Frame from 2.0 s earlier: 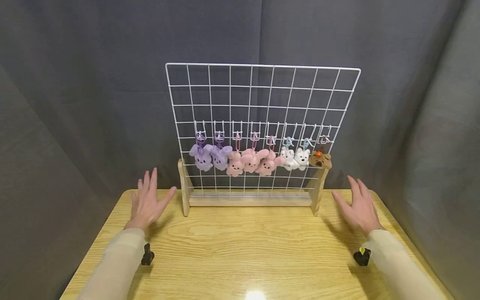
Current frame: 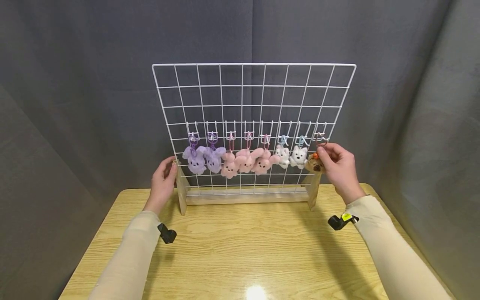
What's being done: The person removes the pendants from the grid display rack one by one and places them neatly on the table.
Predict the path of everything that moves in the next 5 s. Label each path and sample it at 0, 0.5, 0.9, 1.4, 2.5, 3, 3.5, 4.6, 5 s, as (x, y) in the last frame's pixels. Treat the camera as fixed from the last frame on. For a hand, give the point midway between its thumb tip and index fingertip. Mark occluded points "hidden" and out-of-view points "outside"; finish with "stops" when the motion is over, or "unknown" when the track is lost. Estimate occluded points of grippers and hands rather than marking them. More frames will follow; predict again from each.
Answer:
brown capybara plush pendant: (314, 163) (316, 166) (315, 167) (318, 166) (308, 195) (299, 211) (294, 221) stops
right hand: (314, 149) (314, 150) (316, 150) (319, 149) (306, 177) (295, 193) (289, 201) (289, 202) (293, 195)

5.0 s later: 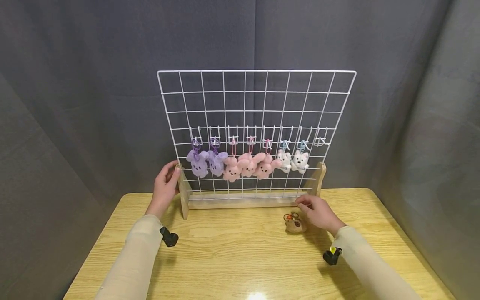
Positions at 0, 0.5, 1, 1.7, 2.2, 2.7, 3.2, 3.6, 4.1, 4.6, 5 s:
white bear plush pendant: (301, 161) (301, 161) (301, 161) (298, 161) (297, 162) (299, 166) (299, 168) (301, 169) (304, 172) (304, 176) (293, 188)
right hand: (295, 200) (305, 181) (304, 163) (300, 159) (298, 160) (297, 158) (299, 158) (300, 158) (303, 160) (302, 165) (289, 176)

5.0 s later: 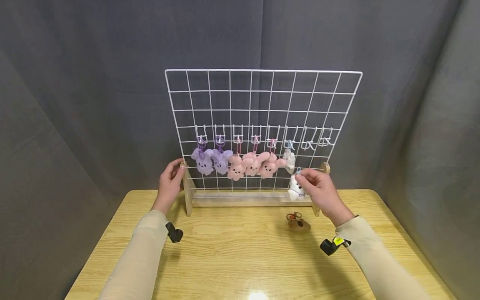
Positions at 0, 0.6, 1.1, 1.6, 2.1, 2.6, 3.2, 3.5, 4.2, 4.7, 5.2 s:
white bear plush pendant: (296, 187) (285, 205) (279, 214) (276, 220) (274, 222) stops
right hand: (293, 176) (280, 191) (275, 200) (273, 207) (271, 208) (270, 207) (274, 201) (282, 194) (296, 175) (294, 160) (287, 156)

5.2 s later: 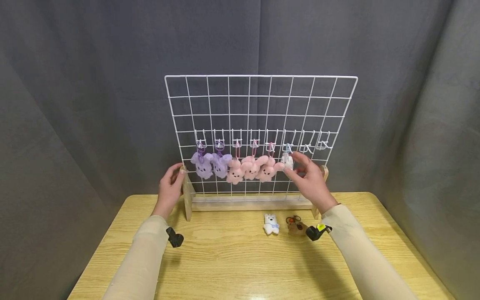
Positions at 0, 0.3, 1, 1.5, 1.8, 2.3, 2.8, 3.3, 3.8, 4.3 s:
white bear plush pendant: (288, 163) (286, 165) (284, 169) (287, 173) (288, 175) (287, 177) (282, 180) (272, 191) (258, 203) (253, 212)
right hand: (285, 159) (285, 159) (286, 159) (285, 161) (287, 161) (288, 161) (283, 164) (271, 174) (257, 186) (252, 195)

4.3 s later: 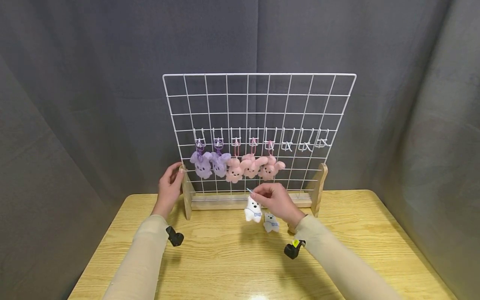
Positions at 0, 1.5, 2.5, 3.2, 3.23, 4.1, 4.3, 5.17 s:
white bear plush pendant: (253, 210) (250, 222) stops
right hand: (251, 193) (250, 208) (249, 208) (257, 195) (258, 194) (271, 169) (271, 167) (269, 161)

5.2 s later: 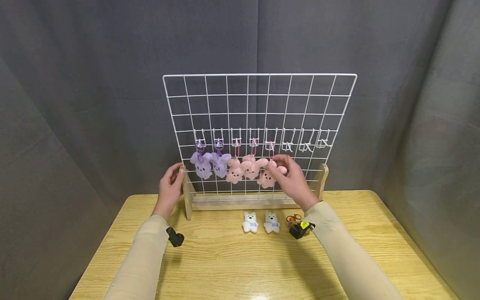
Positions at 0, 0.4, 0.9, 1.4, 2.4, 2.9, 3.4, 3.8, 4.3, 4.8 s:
pink bunny plush pendant: (268, 175) (271, 179) (271, 180) (269, 181) (254, 194) (242, 201) (235, 214) (230, 216) (229, 220) (230, 223)
right hand: (269, 162) (271, 164) (271, 164) (271, 165) (254, 177) (243, 187) (236, 199) (234, 202) (232, 203) (231, 206)

